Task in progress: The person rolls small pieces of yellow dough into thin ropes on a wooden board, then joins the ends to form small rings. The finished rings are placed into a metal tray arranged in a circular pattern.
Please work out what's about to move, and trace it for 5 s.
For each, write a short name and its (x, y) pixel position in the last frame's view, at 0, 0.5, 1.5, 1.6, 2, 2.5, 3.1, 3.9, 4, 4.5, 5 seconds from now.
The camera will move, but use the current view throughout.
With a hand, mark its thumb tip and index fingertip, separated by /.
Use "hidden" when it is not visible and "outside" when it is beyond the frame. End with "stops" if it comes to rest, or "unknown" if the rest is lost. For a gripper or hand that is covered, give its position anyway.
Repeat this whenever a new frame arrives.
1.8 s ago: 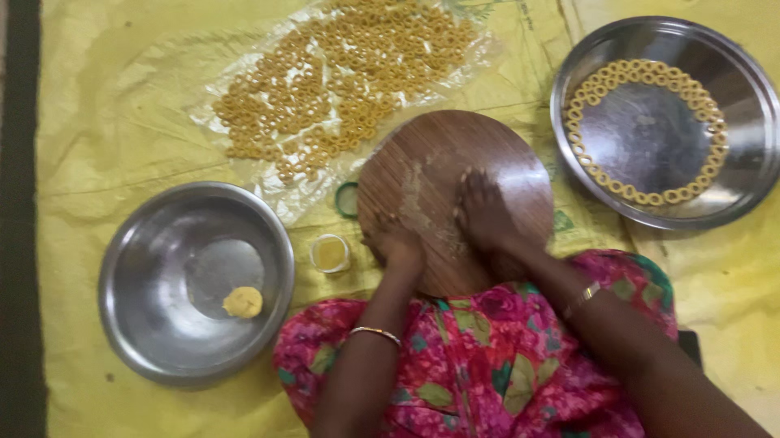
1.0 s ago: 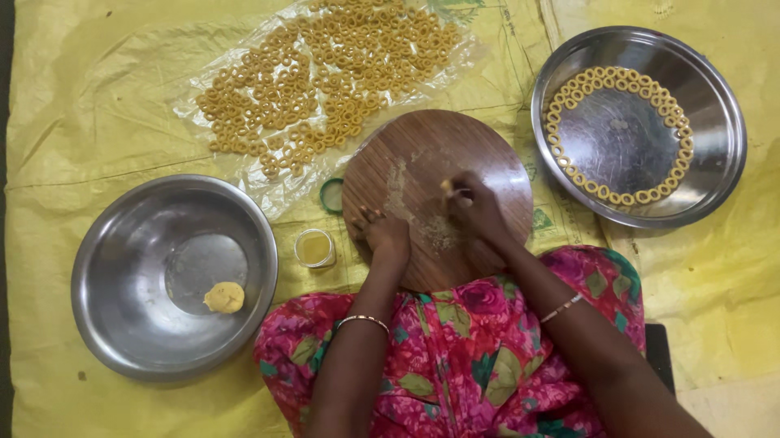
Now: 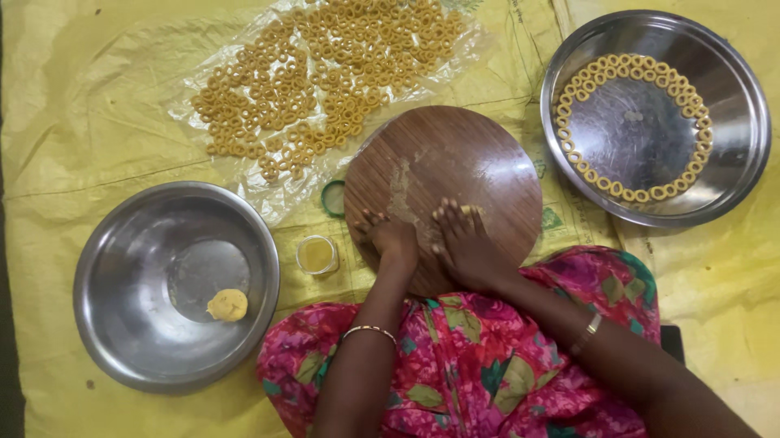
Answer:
yellow dough rope: (469, 211) hidden hidden hidden hidden (453, 177) (449, 185) (456, 168) (454, 163) (444, 182) (454, 196)
right hand: (435, 244)/(440, 206) (411, 141)/(420, 106) (448, 188)/(458, 156) (437, 157)/(448, 122) (441, 211)/(448, 177) (447, 185)/(460, 151) (444, 210)/(447, 173) (414, 195)/(412, 157) (410, 186)/(409, 149) (433, 202)/(426, 173) (451, 223)/(453, 187)

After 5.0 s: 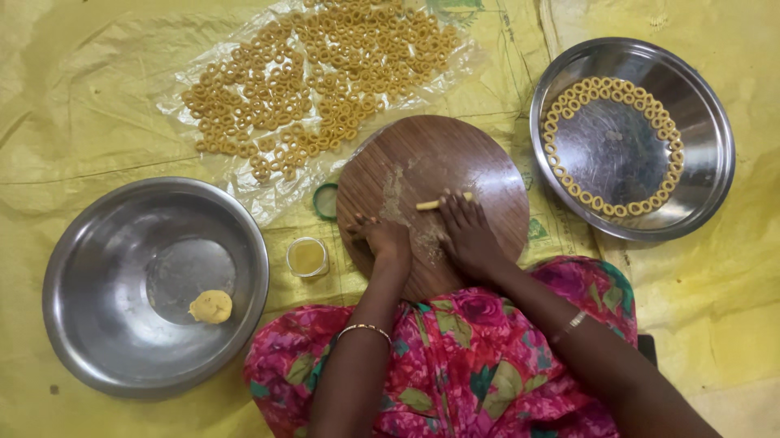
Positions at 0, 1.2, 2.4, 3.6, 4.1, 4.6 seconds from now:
yellow dough rope: (444, 202) (437, 154) (454, 203) (458, 167) (460, 202) (450, 171)
left hand: (392, 235)/(382, 222) (392, 233)/(384, 225) (394, 235)/(385, 226) (394, 231)/(385, 220) (395, 216)/(386, 201) (374, 200)/(351, 184)
right hand: (439, 229)/(443, 193) (441, 141)/(450, 109) (443, 234)/(446, 197) (408, 167)/(410, 134) (424, 237)/(416, 204) (395, 176)/(397, 141)

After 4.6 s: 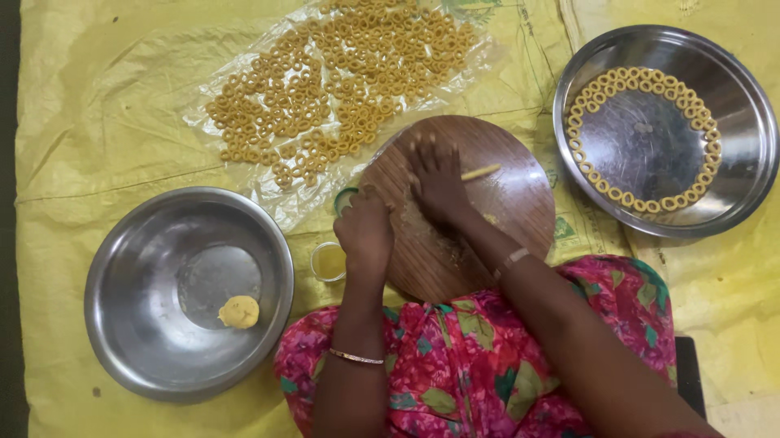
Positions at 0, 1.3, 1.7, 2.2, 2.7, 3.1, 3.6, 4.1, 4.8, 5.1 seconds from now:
yellow dough rope: (464, 176) (459, 198) (460, 172) (462, 194) (464, 185) (458, 185) (461, 192) (466, 171) (464, 194) (461, 173)
left hand: (388, 208)/(365, 193) (405, 206)/(386, 186) (406, 209)/(388, 187) (406, 207)/(392, 192) (409, 211)/(390, 195) stops
right hand: (410, 183)/(411, 149) (452, 222)/(447, 191) (447, 166)/(461, 133) (473, 219)/(487, 185) (479, 195)/(490, 160) (472, 196)/(480, 163) (476, 209)/(481, 173) (442, 175)/(448, 141) (432, 222)/(434, 186) (416, 181)/(426, 145)

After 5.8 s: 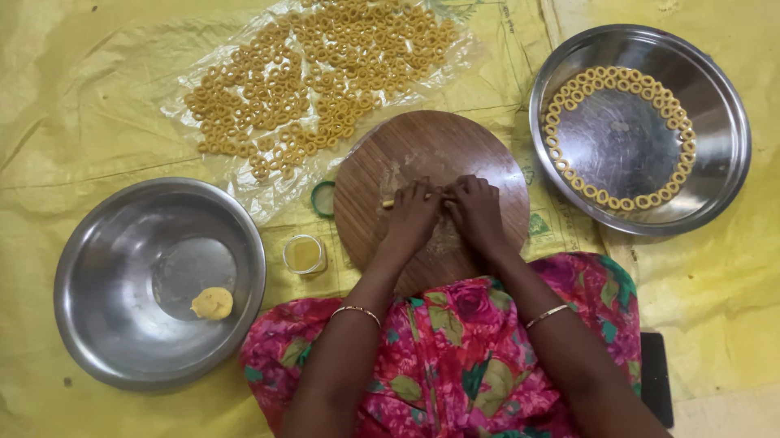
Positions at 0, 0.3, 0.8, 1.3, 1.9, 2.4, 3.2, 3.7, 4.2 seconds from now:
yellow dough rope: (441, 196) (445, 197) (453, 188) (470, 182) (455, 184) (437, 196) (437, 208) (432, 200) (436, 186)
short yellow dough rope: hidden hidden (436, 186) (433, 166) (429, 142) (396, 148) stops
left hand: (433, 214)/(438, 187) (442, 204)/(441, 190) (435, 187)/(434, 185) (416, 128)/(418, 120) (423, 138)/(421, 116) (363, 152)/(367, 139) (356, 158)/(361, 148) (350, 161)/(355, 152) (351, 162)/(355, 153)
right hand: (449, 207)/(452, 192) (451, 200)/(452, 187) (452, 190)/(455, 183) (482, 168)/(477, 161) (465, 177)/(464, 172) (476, 197)/(476, 182) (440, 236)/(451, 200) (427, 225)/(441, 188) (414, 205)/(429, 169)

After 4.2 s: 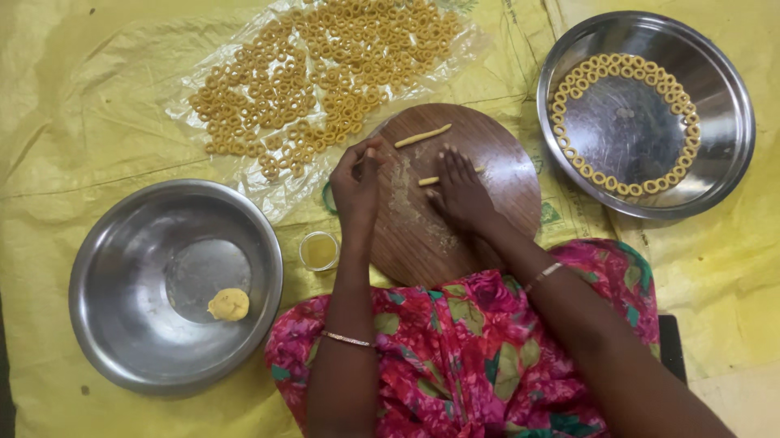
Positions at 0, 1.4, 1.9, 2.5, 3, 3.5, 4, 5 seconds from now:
yellow dough rope: (451, 175) (445, 174) (441, 175) (439, 172) (437, 179) (436, 189) stops
right hand: (430, 195)/(443, 158) (412, 198)/(414, 162) (404, 201)/(405, 166) (398, 200)/(396, 168) (395, 214)/(391, 182) (399, 231)/(395, 199) (401, 235)/(395, 202) (408, 233)/(408, 199)

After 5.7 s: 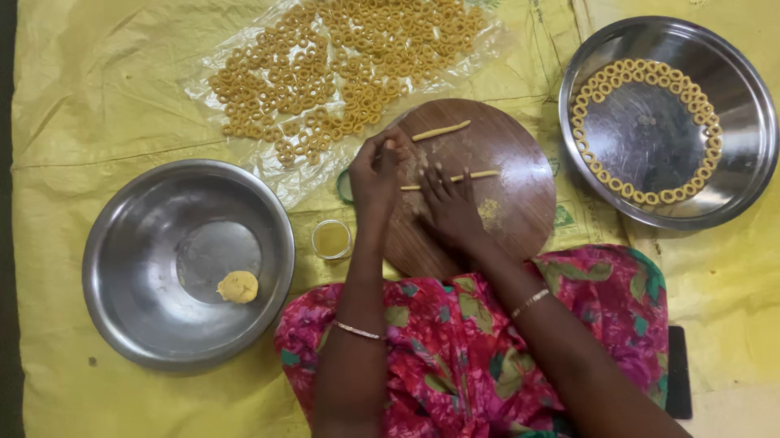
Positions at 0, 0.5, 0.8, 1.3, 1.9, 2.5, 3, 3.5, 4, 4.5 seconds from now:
right hand: (416, 214)/(424, 174) (424, 212)/(430, 175) (432, 229)/(436, 191) (435, 228)/(438, 192) (440, 230)/(444, 194) (440, 205)/(443, 171) (448, 198)/(453, 165) (451, 194)/(455, 162) (454, 190)/(459, 158) (460, 189)/(470, 157)

